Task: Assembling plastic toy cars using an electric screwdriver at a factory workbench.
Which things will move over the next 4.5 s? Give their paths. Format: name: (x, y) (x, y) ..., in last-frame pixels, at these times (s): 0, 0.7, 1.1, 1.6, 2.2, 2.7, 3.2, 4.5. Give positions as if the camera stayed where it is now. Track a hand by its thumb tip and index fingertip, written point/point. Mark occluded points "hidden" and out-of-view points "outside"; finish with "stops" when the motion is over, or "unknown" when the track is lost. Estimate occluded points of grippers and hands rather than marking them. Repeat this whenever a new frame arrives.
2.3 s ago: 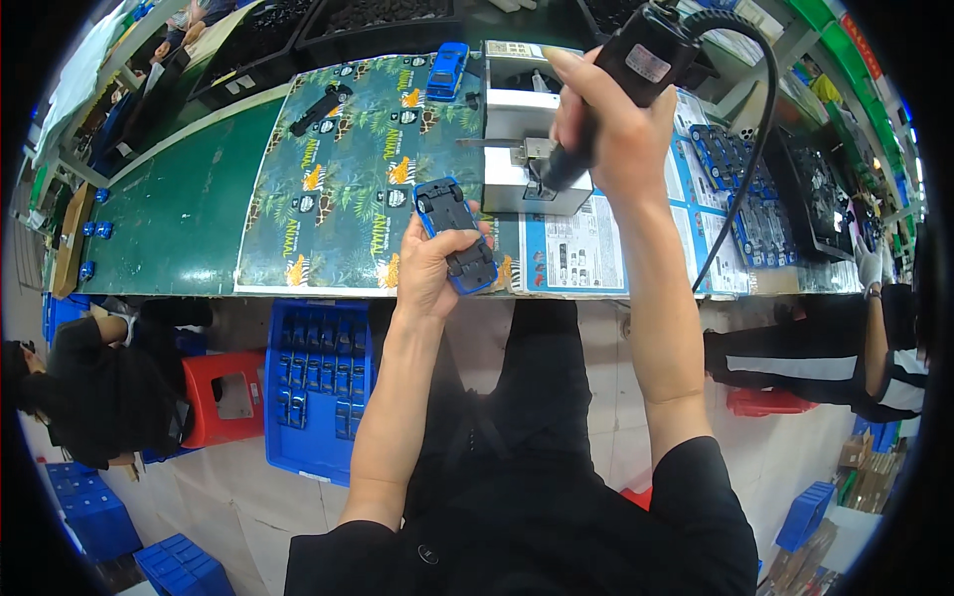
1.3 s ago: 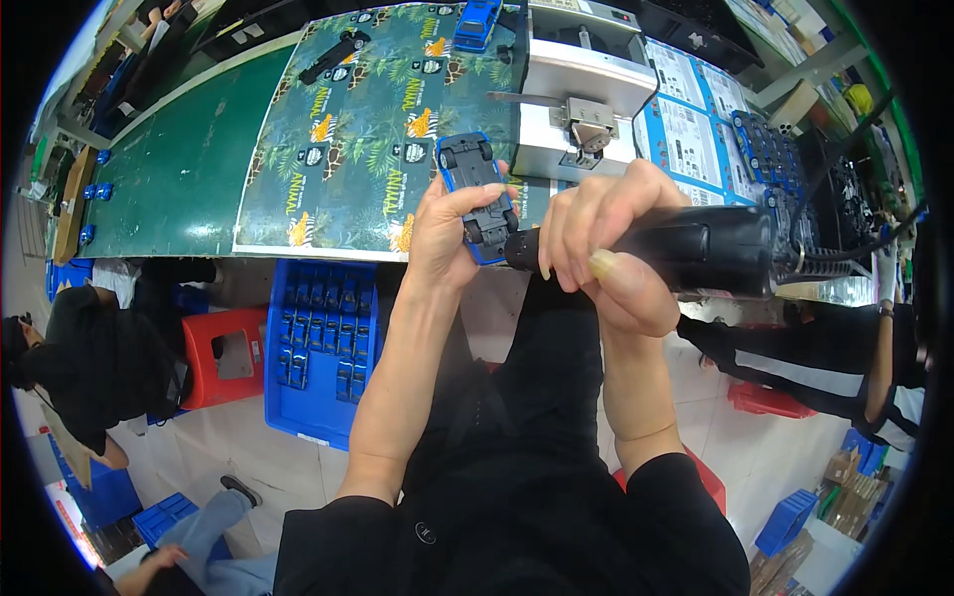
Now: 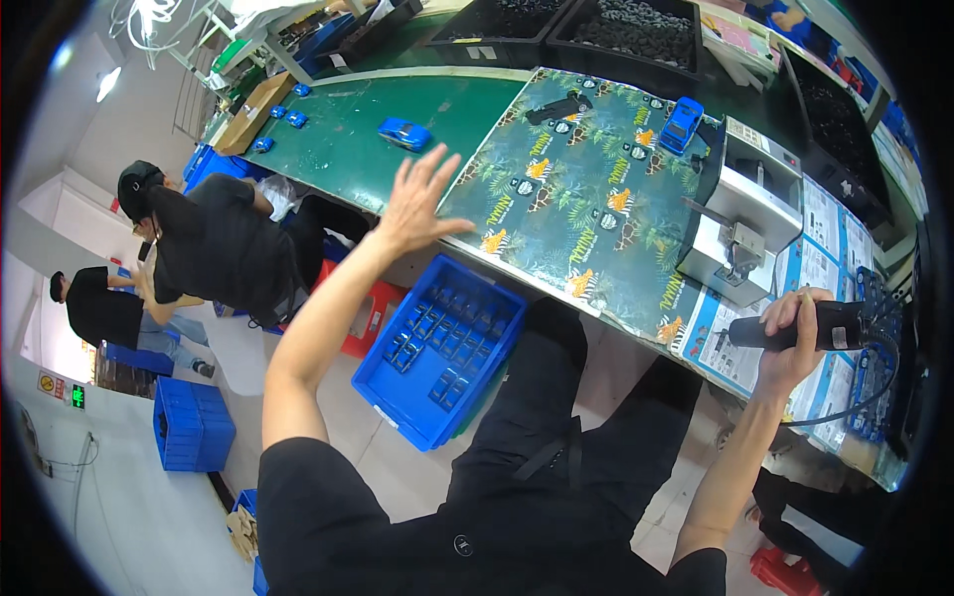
black electric screwdriver: (801, 326) (827, 437) (835, 443) (856, 372) (820, 224) (788, 270) (769, 270) (772, 296)
blue toy car: hidden (881, 306) (877, 301) (678, 248) (655, 277) (643, 280) (640, 275) (664, 276)
left hand: (471, 228)/(457, 158) (867, 313)/(854, 266) (869, 309)/(859, 278) (647, 204)/(647, 199) (662, 265)/(660, 252) (664, 266)/(662, 251) (667, 271)/(667, 251) (681, 284)/(679, 261)
right hand: (804, 302)/(804, 294) (804, 455)/(816, 413) (788, 445)/(816, 420) (880, 365)/(880, 346) (785, 181)/(797, 195) (793, 228)/(791, 228) (769, 235)/(773, 231) (782, 292)/(786, 288)

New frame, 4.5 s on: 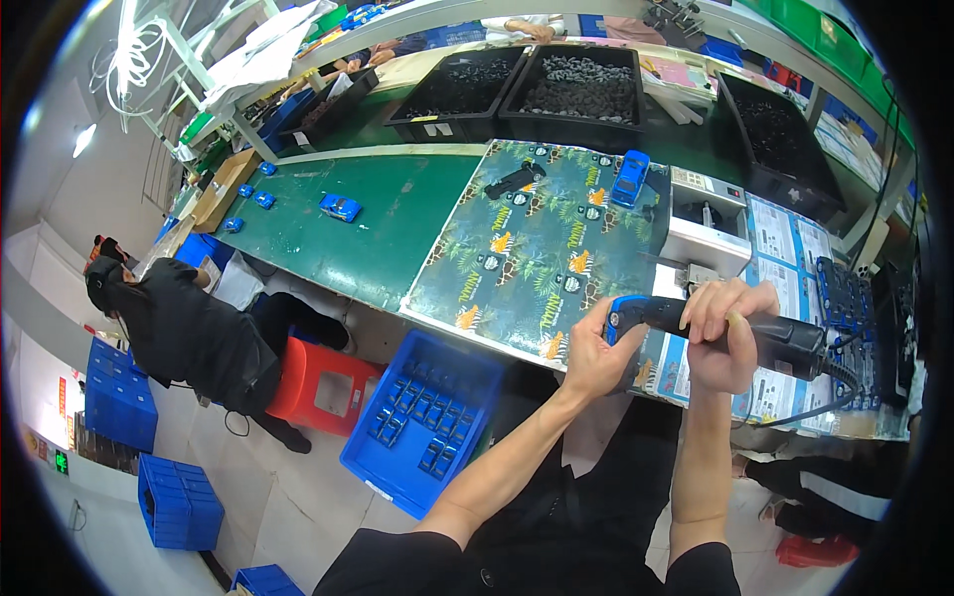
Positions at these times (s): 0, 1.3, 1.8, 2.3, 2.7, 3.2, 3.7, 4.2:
black electric screwdriver: (723, 326) (745, 339) (694, 357) (683, 357) (714, 375) (760, 366) (782, 383) (795, 425)
blue toy car: (623, 331) (598, 319) (602, 321) (595, 316) (591, 319) (432, 252) (359, 225) (359, 225)
left hand: (643, 329)/(638, 309) (616, 326)/(608, 298) (630, 328)/(618, 301) (626, 320)/(620, 292) (613, 282)/(621, 284) (448, 294)/(449, 234) (524, 312)/(519, 275) (828, 355)/(815, 332)
right hand: (731, 322)/(736, 316) (737, 319)/(735, 312) (678, 348)/(685, 344) (686, 349)/(687, 342) (730, 357)/(722, 354) (774, 340)/(770, 343) (780, 358)/(785, 356) (766, 428)/(787, 405)

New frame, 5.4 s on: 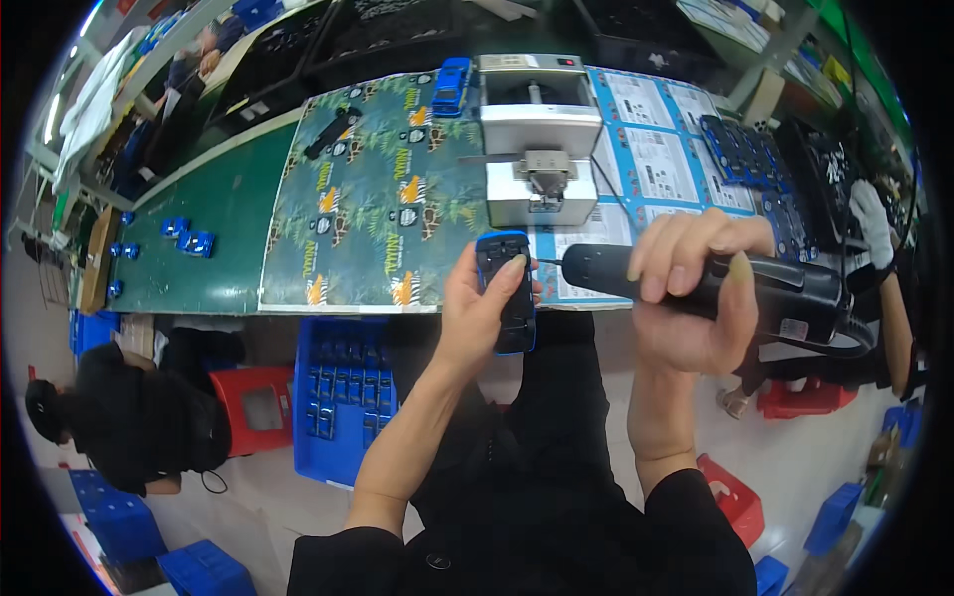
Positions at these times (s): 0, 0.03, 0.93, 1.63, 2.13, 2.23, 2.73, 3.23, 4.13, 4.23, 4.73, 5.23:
black electric screwdriver: (704, 283) (695, 279) (684, 204) (618, 119) (617, 197) (608, 212) (611, 229) (666, 147) (583, 232) (577, 238) (568, 261) (662, 252)
blue toy car: (507, 291) (508, 292) (497, 286) (501, 285) (505, 286) (507, 288) (509, 289) (466, 248) (473, 248) (476, 249) (481, 243) (448, 210)
left hand: (522, 262)/(523, 248) (519, 265)/(519, 250) (502, 246)/(509, 244) (510, 249)/(513, 244) (517, 250)/(518, 243) (520, 252)/(519, 246) (523, 259)/(521, 247) (470, 229)/(466, 213) (487, 240)/(470, 212) (488, 238)/(473, 214) (495, 231)/(485, 215) (480, 239)/(429, 175)
right hand: (734, 275)/(731, 246) (718, 268)/(716, 239) (698, 167)/(704, 155) (566, 92)/(582, 110) (562, 174)/(572, 173) (542, 184)/(562, 184) (546, 204)/(571, 206) (624, 99)/(638, 101) (527, 228)/(549, 229) (525, 243)/(545, 239) (572, 247)/(565, 241) (727, 234)/(691, 217)

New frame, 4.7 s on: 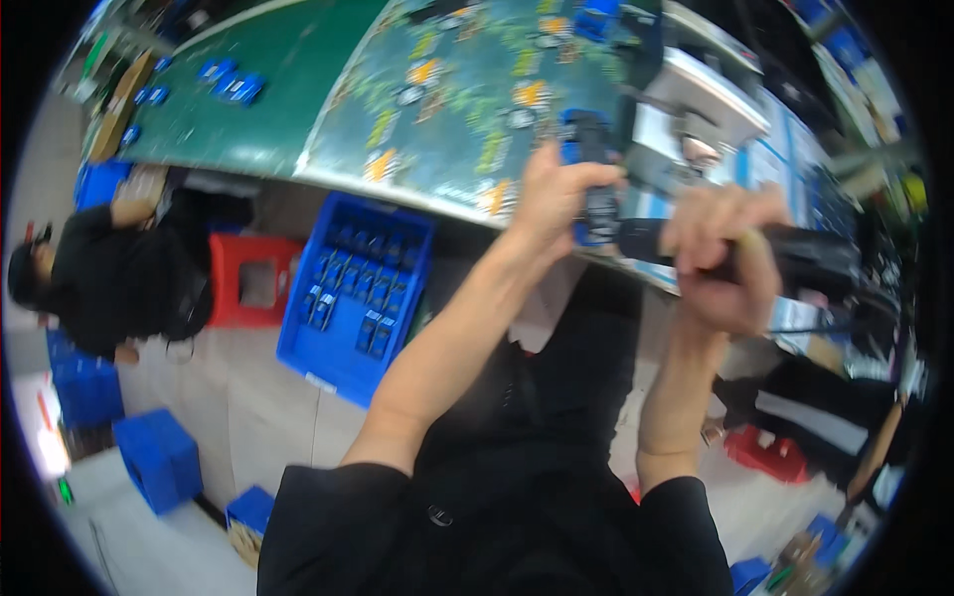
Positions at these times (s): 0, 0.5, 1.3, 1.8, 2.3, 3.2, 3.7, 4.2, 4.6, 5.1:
black electric screwdriver: (738, 253) (787, 281) (773, 268) (796, 362) (827, 359) (806, 130) (821, 218) (815, 215) (839, 237) (857, 260)
blue toy car: (590, 179) (585, 130) (261, 98) stops
blue toy car: hidden hidden hidden (802, 188) (825, 181) (569, 204) (575, 211) (580, 215) (554, 202) (543, 201)
left hand: (614, 174)/(604, 152) (608, 176)/(575, 84) (622, 181)/(657, 167) (814, 190)/(778, 145) (843, 179)/(833, 147) (600, 182)/(587, 169) (609, 186)/(599, 173) (610, 199)/(605, 179) (562, 169)/(576, 169) (545, 166)/(569, 159)
right hand: (753, 243)/(738, 230) (843, 298)/(827, 267) (739, 236)/(753, 232) (791, 374)/(794, 348) (807, 344)/(816, 333) (758, 71)/(772, 87) (838, 175)/(819, 168) (798, 153)/(797, 144) (829, 174)/(824, 156) (828, 176)/(824, 165)

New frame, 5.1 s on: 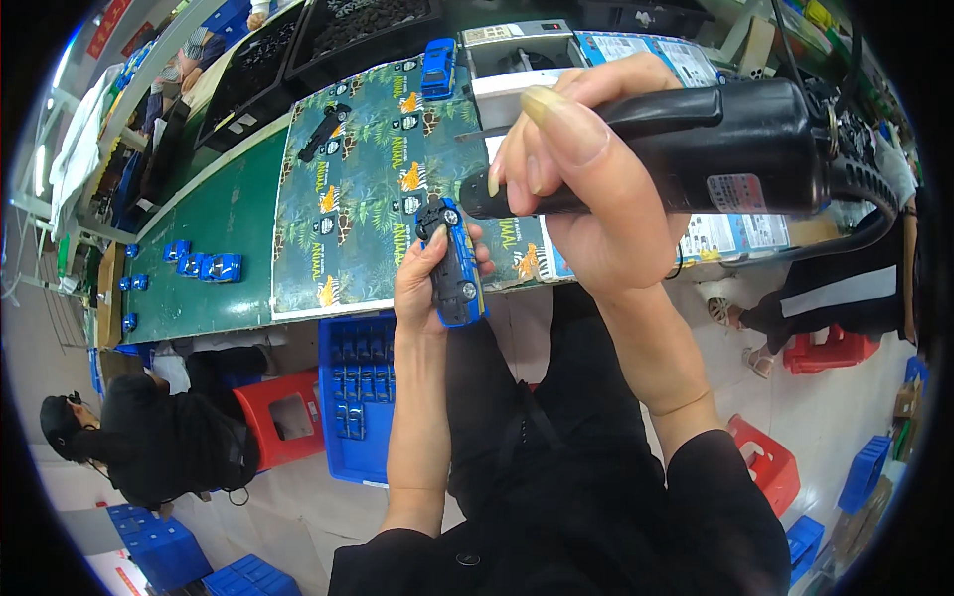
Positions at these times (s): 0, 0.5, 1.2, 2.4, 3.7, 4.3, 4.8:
black electric screwdriver: (656, 155) (666, 167) (697, 241) hidden hidden hidden hidden
blue toy car: (450, 264) (474, 266) (493, 284) (545, 381) (540, 420) stops
left hand: (435, 236)/(456, 218) (481, 241)/(477, 224) (510, 261)/(494, 251) (563, 384)/(551, 370) (554, 431)/(552, 416) stops
right hand: (544, 119)/(551, 107) (570, 131)/(583, 114) (750, 213)/(727, 188) (711, 206)/(683, 192) (534, 432)/(534, 409) (544, 422)/(547, 406) (538, 429)/(532, 405)

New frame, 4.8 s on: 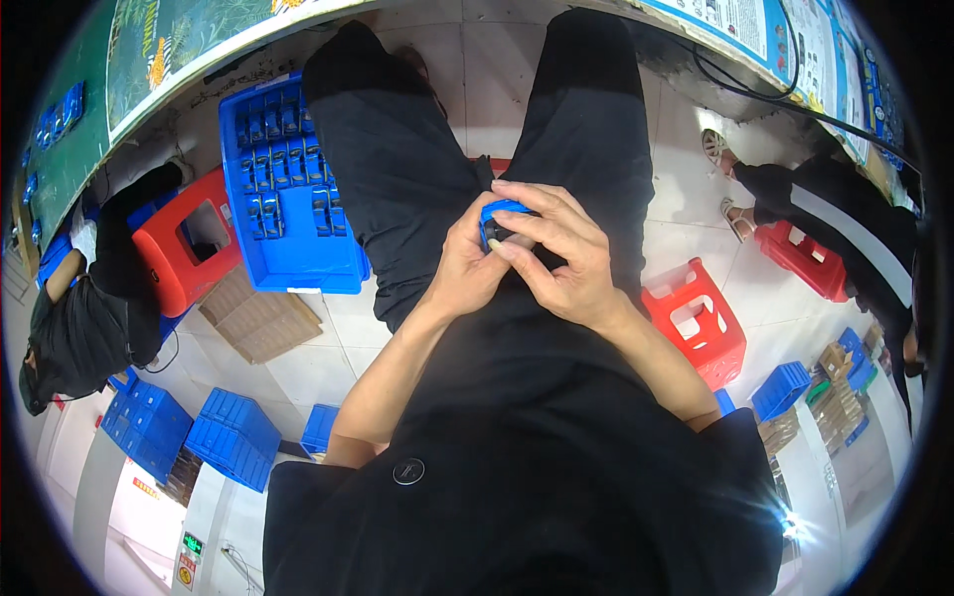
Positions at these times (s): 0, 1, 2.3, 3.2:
blue toy car: (508, 225) (512, 234) (439, 207) (497, 214)
left hand: (524, 239)/(522, 216) (528, 251)/(526, 220) (396, 201)/(433, 158) (459, 241)/(451, 197)
right hand: (508, 247)/(505, 211) (499, 242)/(492, 216) (461, 262)/(493, 256) (524, 241)/(548, 202)

